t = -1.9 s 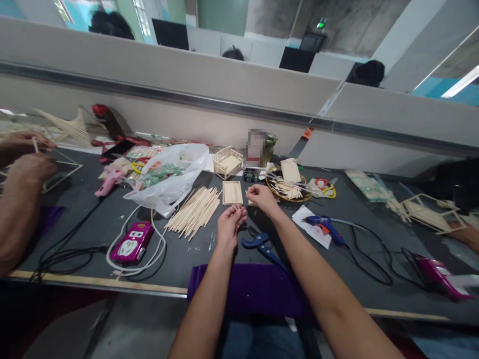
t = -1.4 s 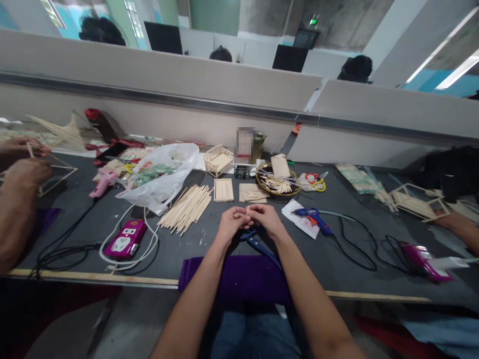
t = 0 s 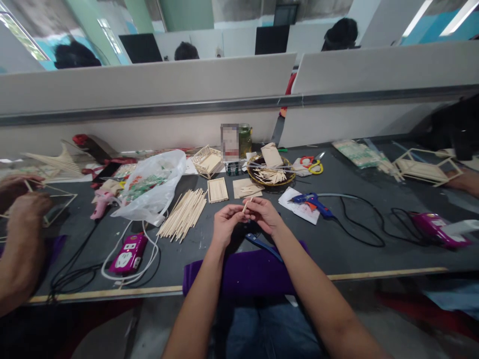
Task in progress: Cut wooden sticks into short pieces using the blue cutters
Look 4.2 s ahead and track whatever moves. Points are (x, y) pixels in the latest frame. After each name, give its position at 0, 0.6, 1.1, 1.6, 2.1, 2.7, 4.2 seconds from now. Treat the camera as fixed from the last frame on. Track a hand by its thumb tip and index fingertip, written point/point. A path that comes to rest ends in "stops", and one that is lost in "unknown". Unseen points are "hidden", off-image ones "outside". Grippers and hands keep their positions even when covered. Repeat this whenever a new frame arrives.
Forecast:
blue cutters: (258, 240) (258, 240) (258, 240) (258, 240) (258, 240) (258, 240) (259, 209)
left hand: (246, 213)/(244, 208) (246, 213)/(243, 209) (244, 210)/(243, 210) (246, 214)/(244, 215) (245, 212)/(243, 203) (243, 210)/(244, 210) (231, 206)/(231, 207)
right hand: (245, 203)/(244, 202) (245, 205)/(243, 204) (243, 207)/(244, 209) (245, 206)/(244, 207) (244, 206)/(244, 208) (243, 208)/(240, 207) (266, 224)/(261, 208)

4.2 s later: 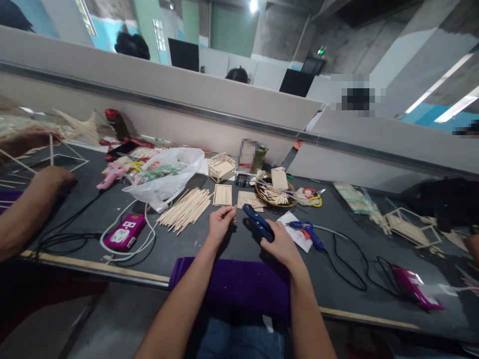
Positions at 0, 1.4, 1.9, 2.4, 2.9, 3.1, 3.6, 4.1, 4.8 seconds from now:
blue cutters: (259, 222) (253, 227) (254, 227) (250, 225) (250, 221) (249, 220) (247, 220) (250, 231) (249, 239)
left hand: (237, 211)/(236, 212) (245, 223)/(244, 230) (241, 224)/(241, 230) (245, 222)/(244, 225) (242, 220)/(243, 221) (240, 219)/(241, 222) (242, 220)/(241, 222) (226, 207)/(224, 207) (234, 210)/(230, 212)
right hand: (264, 238)/(262, 222) (260, 239)/(258, 221) (259, 238)/(256, 225) (255, 238)/(255, 231) (255, 234)/(255, 227) (255, 233)/(256, 227) (254, 233)/(255, 227) (250, 241)/(258, 229) (252, 226)/(251, 229)

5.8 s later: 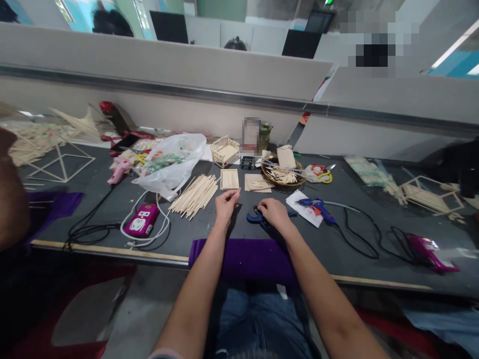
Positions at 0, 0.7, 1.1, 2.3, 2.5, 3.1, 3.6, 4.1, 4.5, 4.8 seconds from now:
short wooden stick: (235, 192) hidden hidden (252, 198) hidden hidden hidden hidden hidden hidden
left hand: (241, 192)/(239, 192) (235, 191)/(234, 192) (236, 190)/(235, 192) (254, 199)/(253, 199) (245, 193)/(243, 194) (242, 192)/(240, 193) (241, 192)/(239, 193) (231, 191)/(229, 192) (225, 194)/(224, 192) (231, 193)/(226, 191)
right hand: (260, 206)/(259, 209) (234, 167)/(230, 169) (209, 149)/(202, 146) (253, 191)/(253, 194) (265, 182)/(264, 185) (258, 178)/(257, 180) (264, 174)/(260, 176) (216, 191)/(211, 191) (207, 191)/(204, 193) (217, 186)/(213, 186)

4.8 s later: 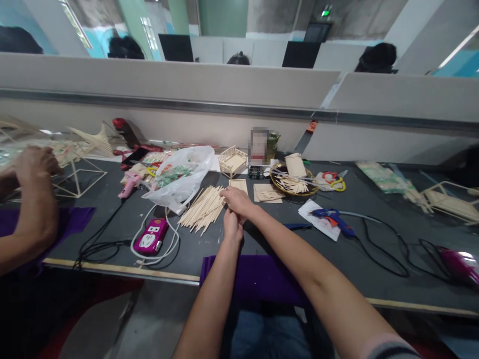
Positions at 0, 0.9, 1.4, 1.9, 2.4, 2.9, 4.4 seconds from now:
longer wooden stick: hidden hidden (280, 183) (260, 206) (247, 202) (249, 204) (263, 203)
left hand: (241, 205)/(237, 203) (245, 203)/(242, 200) (249, 203)/(249, 202) (261, 212)/(262, 208) (252, 205)/(251, 202) (254, 205)/(253, 203) (266, 213)/(263, 211)
right hand: (226, 198)/(222, 198) (292, 181)/(291, 181) (280, 185)/(277, 185) (267, 195)/(259, 191) (272, 194)/(270, 195) (267, 196)/(268, 196) (264, 210)/(265, 204)

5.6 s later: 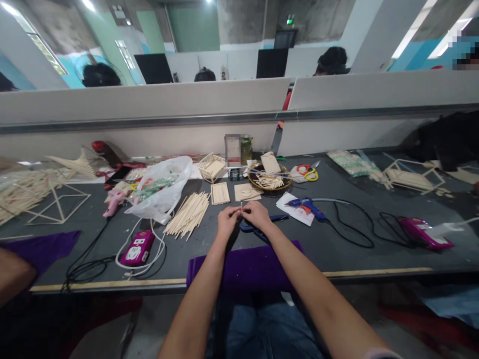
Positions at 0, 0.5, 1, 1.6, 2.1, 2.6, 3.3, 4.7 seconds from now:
right hand: (241, 211)/(242, 214) (242, 208)/(242, 209) (242, 207)/(242, 209) (242, 209)/(242, 211) (244, 210)/(243, 211) (243, 204)/(246, 207) (244, 203)/(243, 206) (265, 249)/(261, 215)

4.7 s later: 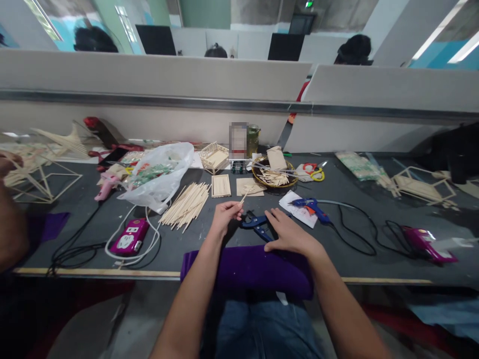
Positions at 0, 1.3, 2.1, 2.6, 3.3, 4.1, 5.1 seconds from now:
blue cutters: (258, 224) (250, 208) (249, 209) (250, 210) (271, 197) (277, 197) (252, 210)
longer wooden stick: (243, 199) (241, 197) (248, 199) (250, 200) (250, 201) (260, 208) (248, 198)
left hand: (245, 205)/(244, 205) (237, 202)/(238, 206) (233, 208)/(241, 203) (235, 210)/(244, 202) (248, 207)/(247, 210) (254, 207)/(258, 218) (243, 204)/(245, 210)
right hand: (264, 248)/(263, 212) (255, 222)/(254, 204) (255, 228)/(251, 206) (255, 229)/(249, 208) (257, 212)/(261, 207) (259, 208)/(262, 209) (259, 225)/(256, 210)

